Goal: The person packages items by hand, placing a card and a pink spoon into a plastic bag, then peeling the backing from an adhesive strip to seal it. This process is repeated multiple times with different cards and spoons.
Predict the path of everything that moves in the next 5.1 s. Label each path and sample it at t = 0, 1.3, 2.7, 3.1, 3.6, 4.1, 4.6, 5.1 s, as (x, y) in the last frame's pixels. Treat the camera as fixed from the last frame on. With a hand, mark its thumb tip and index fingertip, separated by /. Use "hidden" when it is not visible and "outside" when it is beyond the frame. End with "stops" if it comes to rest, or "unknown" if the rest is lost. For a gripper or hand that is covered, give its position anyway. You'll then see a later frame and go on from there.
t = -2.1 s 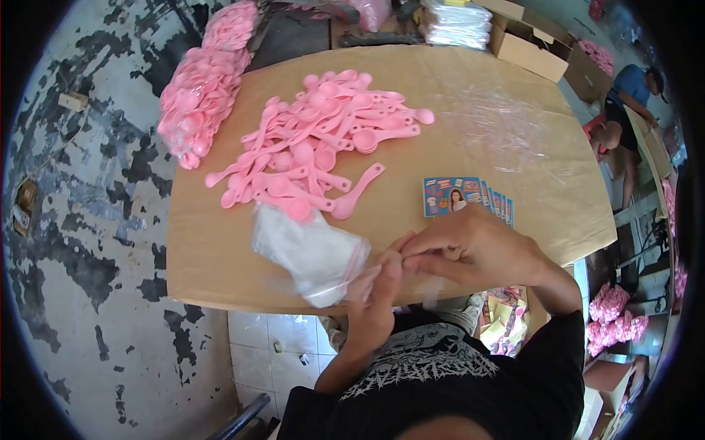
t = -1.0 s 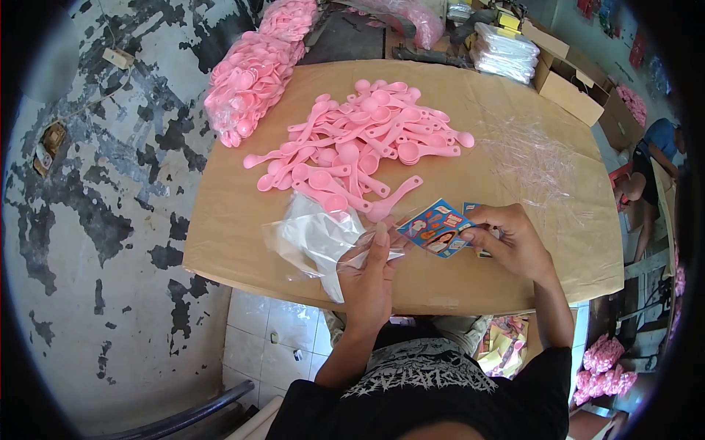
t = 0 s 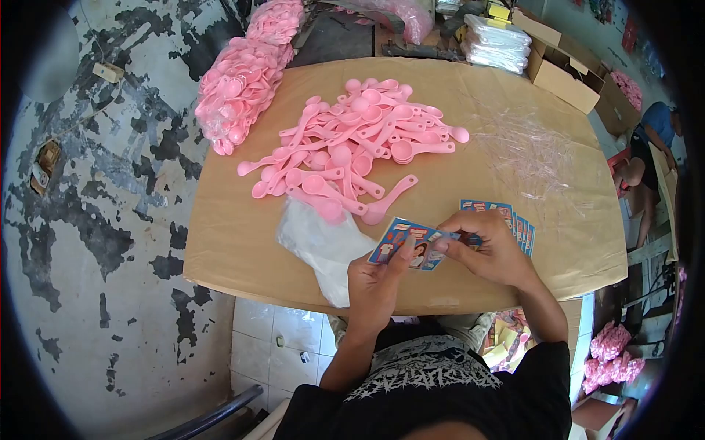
clear plastic bag: (380, 244) (308, 296) (455, 238) (451, 267) (454, 265) (446, 258) (457, 237) (461, 248)
blue printed card with yellow back: (412, 244) (282, 300) hidden (458, 298) (454, 297) (453, 287) (467, 261) (468, 258)
pink plastic spoon: (389, 200) (389, 200) hidden (456, 269) (446, 271) (444, 265) (453, 239) (457, 235)
left hand: (400, 244)/(411, 232) (357, 310)/(324, 275) (483, 277)/(454, 210) (447, 280)/(451, 250) (441, 247)/(440, 221) (421, 230)/(423, 206) (431, 206)/(440, 187) (439, 218)/(453, 206)
right hand: (437, 247)/(432, 237) (397, 284)/(387, 265) (474, 225)/(469, 219) (472, 231)/(464, 210) (466, 230)/(467, 218) (584, 198)/(578, 196) (471, 230)/(463, 217) (477, 227)/(466, 215)

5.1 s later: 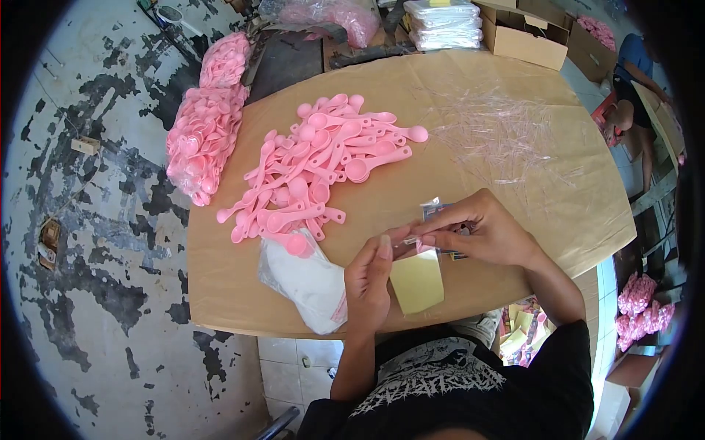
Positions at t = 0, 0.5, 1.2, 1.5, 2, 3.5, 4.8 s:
clear plastic bag: (416, 267) (421, 273) (423, 273) (430, 276) hidden hidden hidden
pink plastic spoon: (424, 246) (435, 246) (441, 248) (442, 244) hidden hidden hidden
clear plastic bag: hidden hidden hidden hidden hidden (359, 260) (321, 263)
blue printed card with yellow back: (434, 212) (434, 212) (434, 212) (434, 212) (434, 212) (459, 226) (395, 256)
left hand: (385, 242)/(403, 224) (402, 260)/(417, 243) (400, 256)/(411, 255) (424, 268)/(410, 252) (312, 310)/(302, 292) (356, 267)/(352, 245) (340, 262)/(339, 240)
right hand: (431, 242)/(417, 231) (464, 250)/(442, 254) (469, 254)/(452, 258) (465, 248)/(447, 225) (418, 271)/(410, 252) (479, 207)/(479, 199) (424, 252)/(423, 242)

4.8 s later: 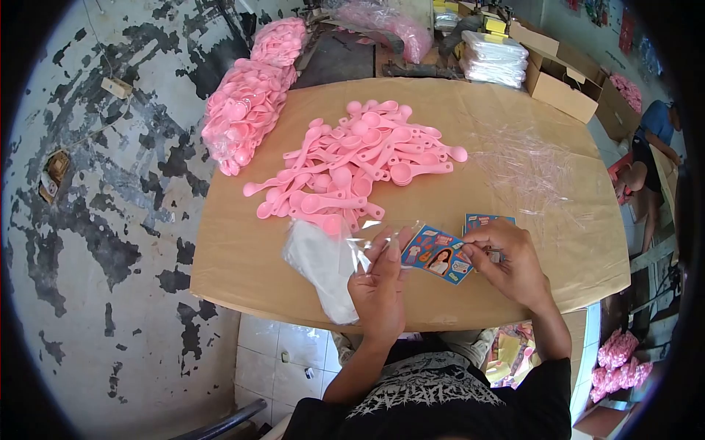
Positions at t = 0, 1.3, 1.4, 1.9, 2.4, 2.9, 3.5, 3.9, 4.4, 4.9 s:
clear plastic bag: (369, 249) (282, 285) (280, 285) (289, 278) (395, 224) (449, 268) (451, 277) (463, 282) (462, 291) (452, 259)
blue printed card with yellow back: (438, 254) (269, 299) (269, 297) (271, 292) (379, 233) (452, 296) (441, 310) (447, 319) (451, 321) (442, 290)
pink plastic spoon: hidden hidden hidden (364, 247) (393, 234) (453, 267) (454, 275) (464, 292) (470, 303) (460, 263)
left hand: (390, 250)/(389, 231) (284, 290)/(260, 262) (283, 288)/(256, 263) (279, 289)/(259, 259) (398, 295)/(321, 231) (426, 274)/(430, 254) (439, 261)/(438, 232) (445, 273)/(451, 243) (450, 275)/(457, 246) (426, 241)/(435, 222)
right hand: (466, 254)/(467, 244) (345, 205)/(344, 189) (350, 207)/(349, 193) (389, 241)/(383, 236) (451, 213)/(455, 203) (453, 233)/(446, 221) (459, 245)/(461, 232) (478, 247)/(482, 228) (512, 242)/(521, 235) (571, 166)/(566, 146)

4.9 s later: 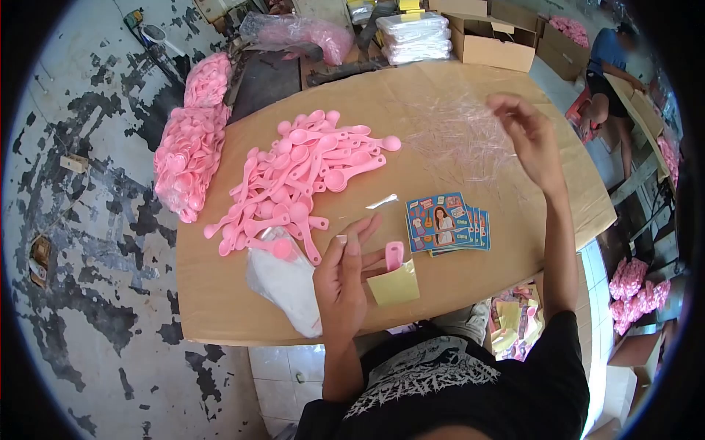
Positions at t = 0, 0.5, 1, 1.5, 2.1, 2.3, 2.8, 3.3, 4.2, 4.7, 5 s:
clear plastic bag: (386, 255) (389, 251) (413, 257) (418, 262) (442, 269) hidden hidden hidden hidden hidden hidden
blue printed card with yellow back: (393, 285) (396, 279) (414, 267) (420, 270) (442, 279) hidden hidden hidden hidden hidden hidden
pink plastic spoon: (394, 257) (395, 253) (408, 239) (418, 241) (443, 251) hidden hidden hidden hidden hidden hidden
clear plastic bag: hidden hidden hidden hidden hidden hidden (296, 285) (306, 279) (336, 272) (319, 258) (307, 259)
blue printed card with yellow back: (436, 221) (436, 221) (436, 221) (436, 221) (436, 221) (436, 221) (436, 221) (436, 221) (416, 214) (397, 220) (388, 239)
left hand: (350, 245)/(361, 223) (360, 227)/(372, 207) (386, 239)/(395, 220) (386, 250)/(404, 247) (393, 287)/(379, 262) (295, 314)/(282, 300) (301, 319)/(298, 308) (353, 296)/(356, 270) (334, 250)/(337, 228) (321, 262)/(320, 238) (331, 258)/(332, 236)
right hand: (504, 120)/(492, 102) (407, 250)/(399, 243) (423, 227)/(407, 222) (448, 236)/(435, 240) (454, 260)/(443, 244) (449, 262)/(438, 251) (318, 276)/(325, 269) (377, 288)/(366, 281) (427, 217)/(421, 215) (402, 232)/(399, 226) (397, 249)/(391, 240)

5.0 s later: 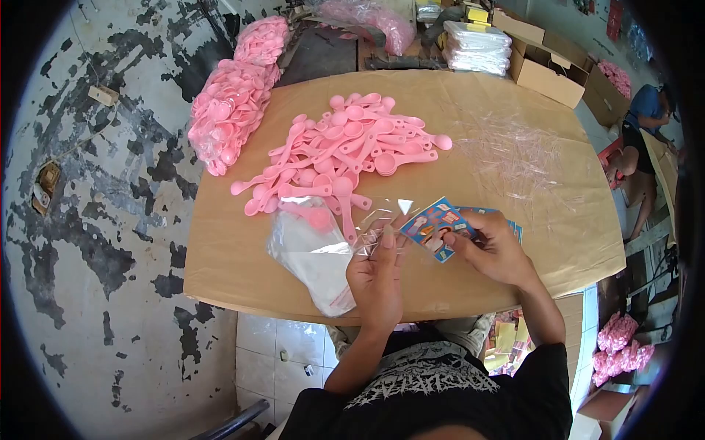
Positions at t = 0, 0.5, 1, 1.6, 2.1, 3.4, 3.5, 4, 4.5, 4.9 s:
clear plastic bag: (358, 233) (402, 246) (356, 261) (313, 256) (361, 259) (497, 226) (512, 219) (449, 260) (455, 267) (454, 272)
blue printed card with yellow back: (438, 230) (425, 253) (330, 271) (281, 274) (329, 267) (468, 233) (502, 225) (449, 291) (449, 293) (439, 288)
pink plastic spoon: (402, 161) (402, 161) (402, 161) (404, 156) (417, 252) (504, 226) (505, 217) (457, 262) (457, 266) (448, 282)
left hand: (385, 236)/(387, 216) (410, 251)/(403, 217) (370, 265)/(344, 242) (313, 265)/(275, 240) (351, 266)/(320, 233) (431, 277)/(350, 213) (469, 289)/(403, 213) (447, 268)/(454, 243) (437, 244)/(434, 211) (438, 256)/(441, 229)
right hand: (446, 242)/(441, 232) (436, 253)/(431, 246) (429, 242)/(418, 250) (420, 163)/(418, 150) (417, 276)/(405, 242) (528, 221)/(540, 216) (530, 204)/(542, 205) (462, 226)/(454, 202) (459, 227)/(453, 208) (458, 239)/(464, 226)

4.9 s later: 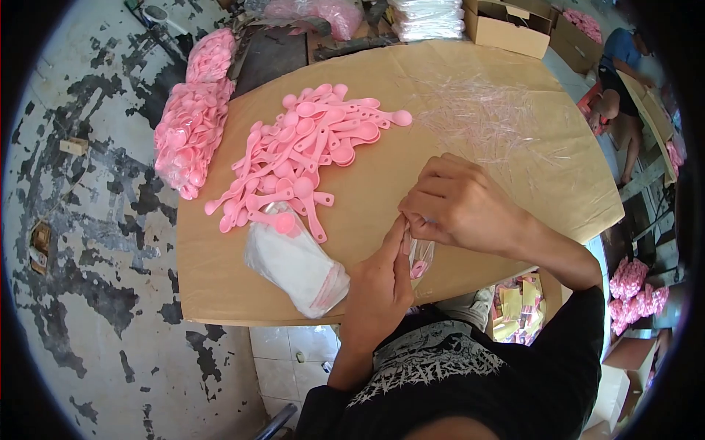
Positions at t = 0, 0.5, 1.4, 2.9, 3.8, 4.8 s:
clear plastic bag: (420, 258) (395, 242) (404, 218) (421, 250) hidden hidden
blue printed card with yellow back: (408, 277) (397, 272) (410, 251) (422, 257) hidden hidden
pink plastic spoon: (419, 268) (401, 244) (417, 221) (426, 224) hidden hidden
left hand: (400, 245)/(399, 215) (350, 230)/(362, 205) (368, 204)/(378, 183) (386, 238)/(400, 235) (309, 298)/(298, 279) (364, 249)/(376, 223)
right hand: (418, 223)/(420, 208) (512, 116)/(515, 105) (466, 187)/(451, 154) (455, 220)/(445, 224) (355, 270)/(358, 251) (446, 189)/(441, 174)

